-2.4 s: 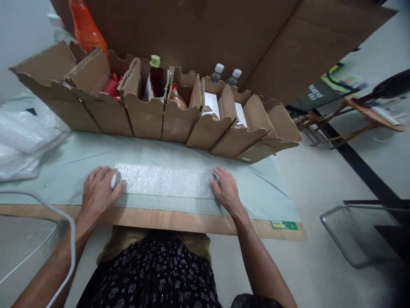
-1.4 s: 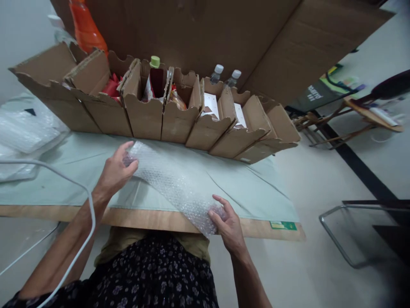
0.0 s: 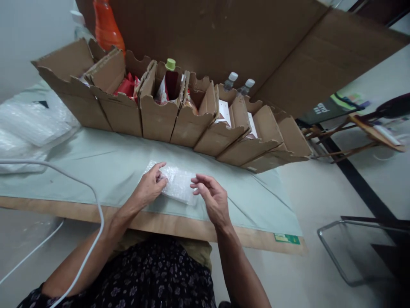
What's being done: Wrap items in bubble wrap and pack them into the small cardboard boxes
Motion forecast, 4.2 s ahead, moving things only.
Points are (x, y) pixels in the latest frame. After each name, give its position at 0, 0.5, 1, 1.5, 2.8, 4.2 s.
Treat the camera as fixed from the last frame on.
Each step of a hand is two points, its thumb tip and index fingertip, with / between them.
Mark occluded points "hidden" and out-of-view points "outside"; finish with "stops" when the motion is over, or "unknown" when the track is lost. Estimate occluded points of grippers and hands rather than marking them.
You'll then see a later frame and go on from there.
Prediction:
left hand: (167, 178)/(166, 164) (154, 174)/(152, 160) (149, 172)/(147, 163) (160, 183)/(151, 179) (165, 176)/(165, 159) (166, 219)/(173, 200)
right hand: (198, 183)/(195, 174) (186, 194)/(181, 190) (196, 185)/(197, 184) (204, 183)/(206, 179) (201, 200)/(199, 185) (188, 209)/(181, 211)

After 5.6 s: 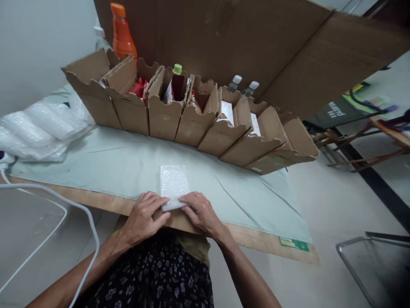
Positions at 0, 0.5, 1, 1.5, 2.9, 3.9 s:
bubble wrap strip: (174, 187) (172, 184) (175, 188) (174, 187) (174, 191) (184, 196)
left hand: (166, 211)/(169, 201) (162, 196)/(165, 186) (164, 196)/(168, 189) (166, 191)/(166, 180) (167, 192)/(171, 188) (181, 203)/(181, 188)
right hand: (182, 205)/(176, 201) (179, 204)/(174, 198) (183, 199)/(179, 191) (181, 201)/(178, 189) (185, 196)/(183, 195) (190, 214)/(194, 179)

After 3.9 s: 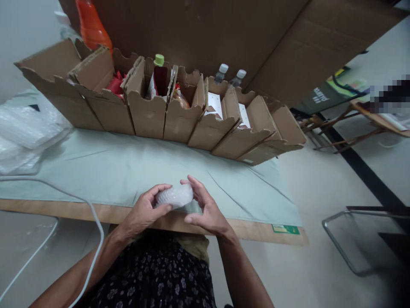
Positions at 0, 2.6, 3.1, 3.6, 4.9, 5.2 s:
bubble wrap strip: (175, 197) (271, 142) (280, 143) (280, 143) (194, 166) (144, 156)
small cardboard box with red snack packets: (277, 137) (277, 137) (277, 137) (278, 139) (226, 169) (172, 153)
right hand: (181, 216)/(185, 178) (276, 148)/(263, 141) (291, 140)/(282, 137) (290, 150)/(280, 150) (247, 199)/(251, 187) (219, 186)/(222, 175)

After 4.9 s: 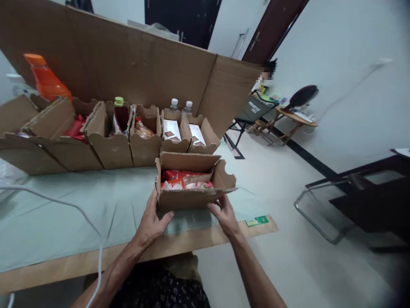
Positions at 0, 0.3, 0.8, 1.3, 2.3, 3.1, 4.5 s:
bubble wrap strip: (167, 186) (111, 189) (114, 181) hidden hidden (235, 168) hidden
small cardboard box with red snack packets: (191, 183) (138, 180) (146, 171) (156, 177) hidden (235, 162) (220, 142)
small cardboard box with white carton: (200, 137) (200, 137) (200, 137) (200, 137) (200, 137) (200, 137) (194, 184)
left hand: (169, 212)/(159, 189) (133, 209)/(118, 188) (127, 212)/(113, 189) (132, 203)/(124, 184) (201, 281)/(215, 243) (175, 227)/(182, 211) (159, 235)/(163, 222)
right hand: (212, 205)/(214, 194) (182, 200)/(184, 189) (183, 203)/(185, 194) (176, 199)/(178, 192) unknown

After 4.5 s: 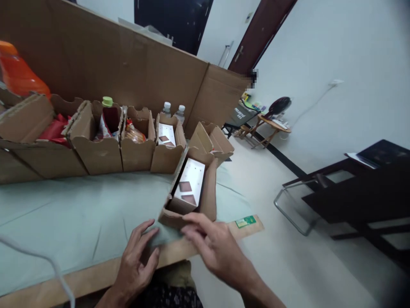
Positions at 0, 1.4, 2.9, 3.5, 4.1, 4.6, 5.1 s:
small cardboard box with white carton: (191, 190) (158, 172) (154, 165) stops
bubble wrap strip: hidden hidden hidden outside (74, 241) (88, 240) (85, 236)
left hand: (153, 244)/(158, 230) (133, 198)/(128, 190) (65, 238)/(67, 224) outside/(17, 232) (54, 243)/(62, 232) (65, 239)/(59, 233) (55, 235)/(49, 237)
right hand: (197, 230)/(187, 221) (186, 164)/(178, 163) outside outside (88, 265)/(73, 249) (145, 235)/(133, 228) (121, 236)/(118, 241)

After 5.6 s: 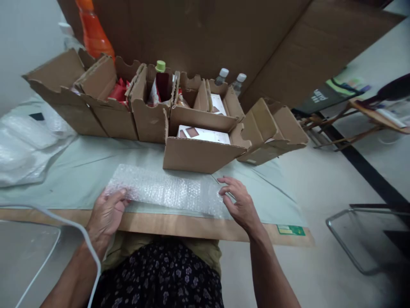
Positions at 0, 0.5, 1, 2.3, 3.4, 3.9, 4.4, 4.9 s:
bubble wrap strip: (167, 192) (168, 193) (169, 193) (150, 191) (153, 195) (149, 201) (144, 180) (149, 179)
left hand: (128, 188)/(122, 185) (120, 197)/(107, 181) (146, 198)/(149, 192) (149, 190)/(145, 173) (142, 188)/(142, 177) (126, 177)/(126, 180) (149, 216)/(151, 204) (141, 197)/(142, 190)
right hand: (226, 194)/(220, 197) (239, 192)/(230, 189) (219, 198)/(217, 190) (186, 191)/(182, 186) (180, 193)/(178, 186) (171, 195)/(174, 199) (166, 192)/(164, 188) (162, 195)/(160, 183)

